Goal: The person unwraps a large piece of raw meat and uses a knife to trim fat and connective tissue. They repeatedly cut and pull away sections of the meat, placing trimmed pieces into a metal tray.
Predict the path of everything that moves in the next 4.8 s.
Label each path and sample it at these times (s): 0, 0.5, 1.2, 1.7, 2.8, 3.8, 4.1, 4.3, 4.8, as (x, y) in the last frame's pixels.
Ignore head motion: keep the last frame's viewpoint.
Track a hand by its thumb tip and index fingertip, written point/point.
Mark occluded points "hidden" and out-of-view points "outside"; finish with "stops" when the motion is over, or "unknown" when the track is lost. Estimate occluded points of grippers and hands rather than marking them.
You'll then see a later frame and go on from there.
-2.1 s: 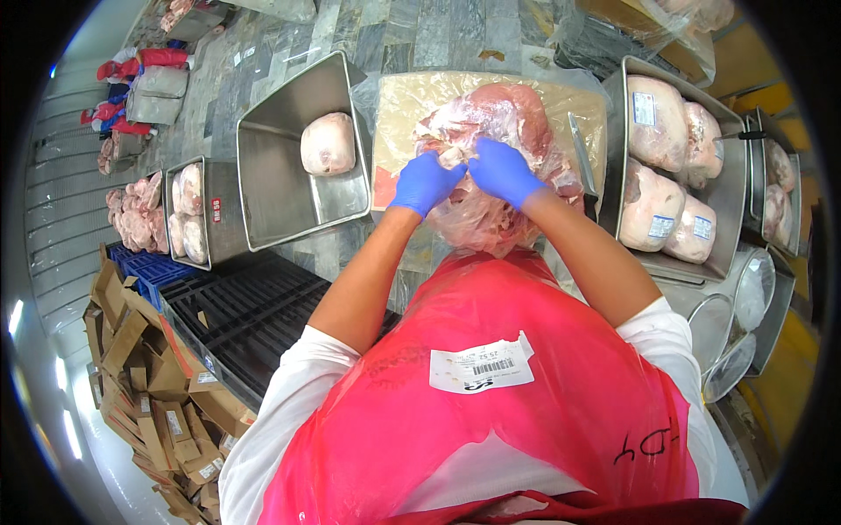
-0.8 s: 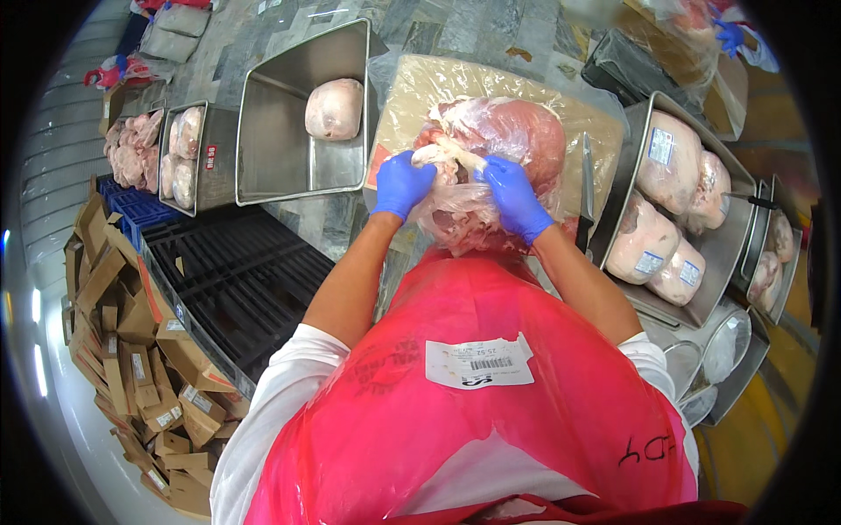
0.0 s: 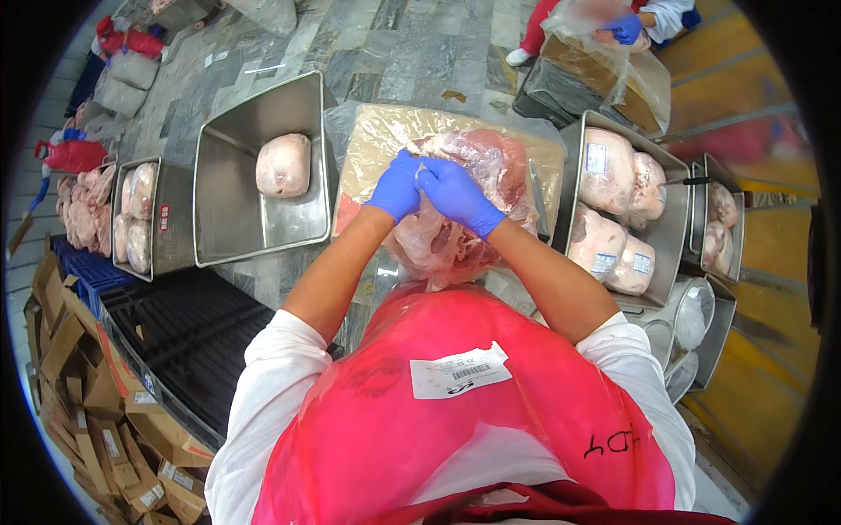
large piece of raw meat: (473, 184) (465, 188) (446, 210) (450, 203) (464, 193) stops
clear plastic wrap: (431, 239) (403, 232) (370, 200) (367, 232) (421, 222) (417, 209) (411, 219) (417, 195) (423, 179)
left hand: (415, 190)/(419, 170) (391, 163)/(388, 163) (375, 155)/(373, 158) (332, 223)/(329, 210) (416, 185)/(414, 179) (413, 170)/(410, 186) (397, 167)/(391, 180) (401, 179)/(392, 185) (400, 167)/(398, 163)
right hand: (415, 173)/(415, 175) (351, 159)/(354, 165) (438, 184)/(444, 139) (443, 190)/(441, 158) (443, 218)/(445, 205) (417, 165)/(409, 173) (402, 162)/(400, 172) (416, 161)/(414, 173) (442, 188)/(450, 166)

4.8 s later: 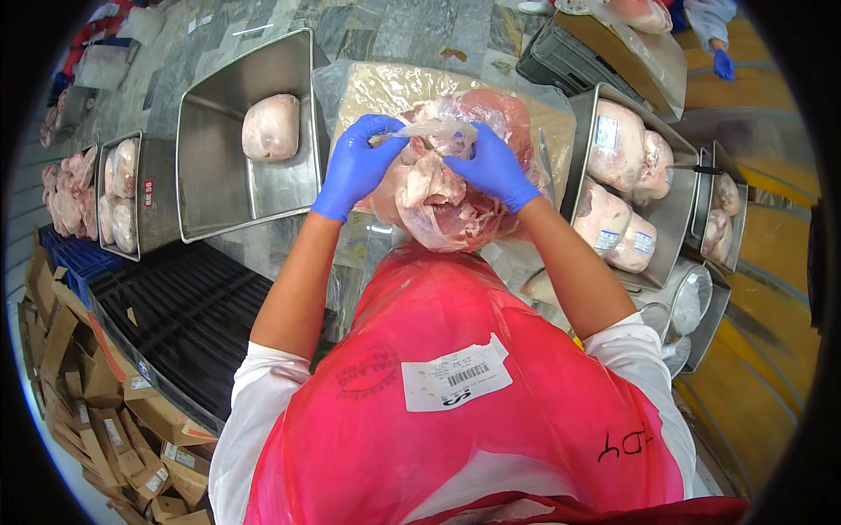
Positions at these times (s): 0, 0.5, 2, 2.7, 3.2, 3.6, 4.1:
clear plastic wrap: (427, 147) (424, 170) (437, 204) (452, 215) (439, 204) (438, 203) (395, 218)
left hand: (401, 134)/(399, 129) (405, 164)/(390, 168) (419, 233)/(415, 196) (405, 198)/(387, 177) (424, 206)/(415, 190) (424, 205)/(418, 192) (472, 225)/(438, 176)
right hand: (447, 157)/(456, 133) (460, 158)/(461, 151) (462, 206)/(467, 197) (486, 189)/(487, 161) (442, 160)/(460, 153) (450, 158)/(465, 154) (488, 181)/(486, 164)

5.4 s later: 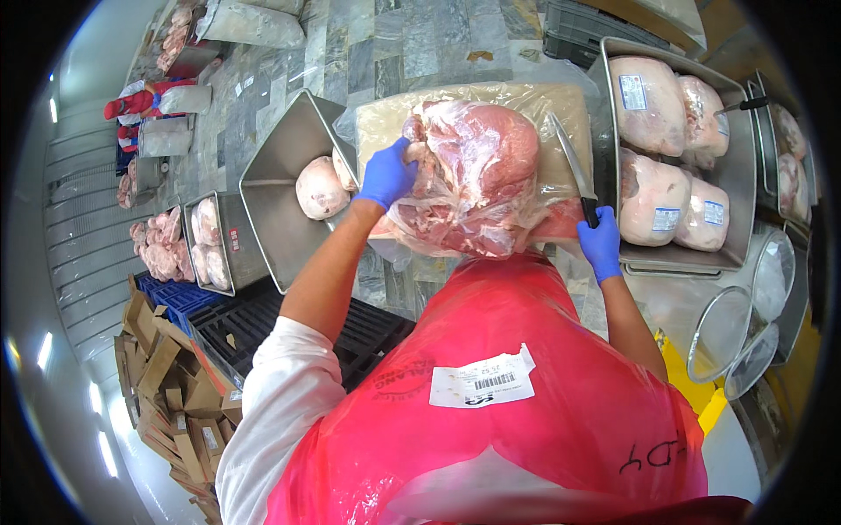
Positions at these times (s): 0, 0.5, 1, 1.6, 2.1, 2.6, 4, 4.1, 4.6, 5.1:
black-handled knife: (577, 171) (548, 176) (482, 100) (551, 163) (460, 82) (501, 118) (421, 132) (431, 108) (491, 79) (491, 121)
left hand: (415, 158)/(409, 143) (426, 143)/(428, 130) (425, 150)/(416, 134) (444, 148)/(435, 130) (449, 146)/(434, 127) (445, 138)/(432, 124) (533, 218)/(526, 163) (529, 219)/(525, 166) (509, 236)/(512, 186) (532, 211)/(533, 177)
right hand: (585, 221)/(595, 213) (571, 221)/(581, 201) (511, 143)/(522, 118) (598, 210)/(605, 183) (481, 56)/(485, 39) (536, 137)/(548, 116) (466, 152)/(455, 137) (451, 95)/(448, 86) (525, 71)/(521, 60) (560, 138)/(539, 121)

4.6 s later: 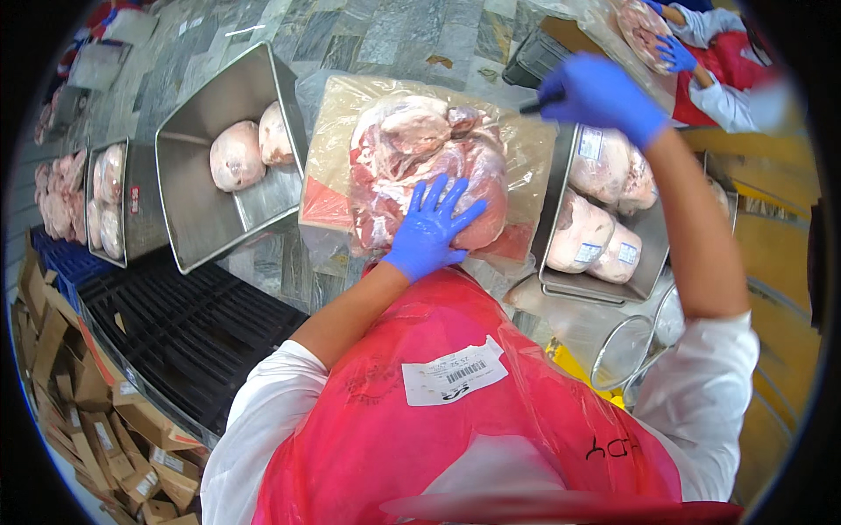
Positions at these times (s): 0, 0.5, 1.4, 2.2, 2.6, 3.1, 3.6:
black-handled knife: (523, 110) (512, 153) (428, 65) (518, 172) (494, 164) (463, 116) (434, 76)
left hand: (465, 252)/(486, 207) (495, 234)/(505, 203) (499, 238)/(504, 221) (432, 146)/(421, 154) (430, 144)/(426, 154) (393, 142)/(395, 153) (348, 134)/(352, 141)
right hand: (555, 117)/(552, 105) (563, 187)/(550, 166) (433, 33)/(424, 18) (552, 220)/(543, 186) (518, 219)/(516, 205) (384, 78)/(381, 72) (451, 59)/(449, 52)

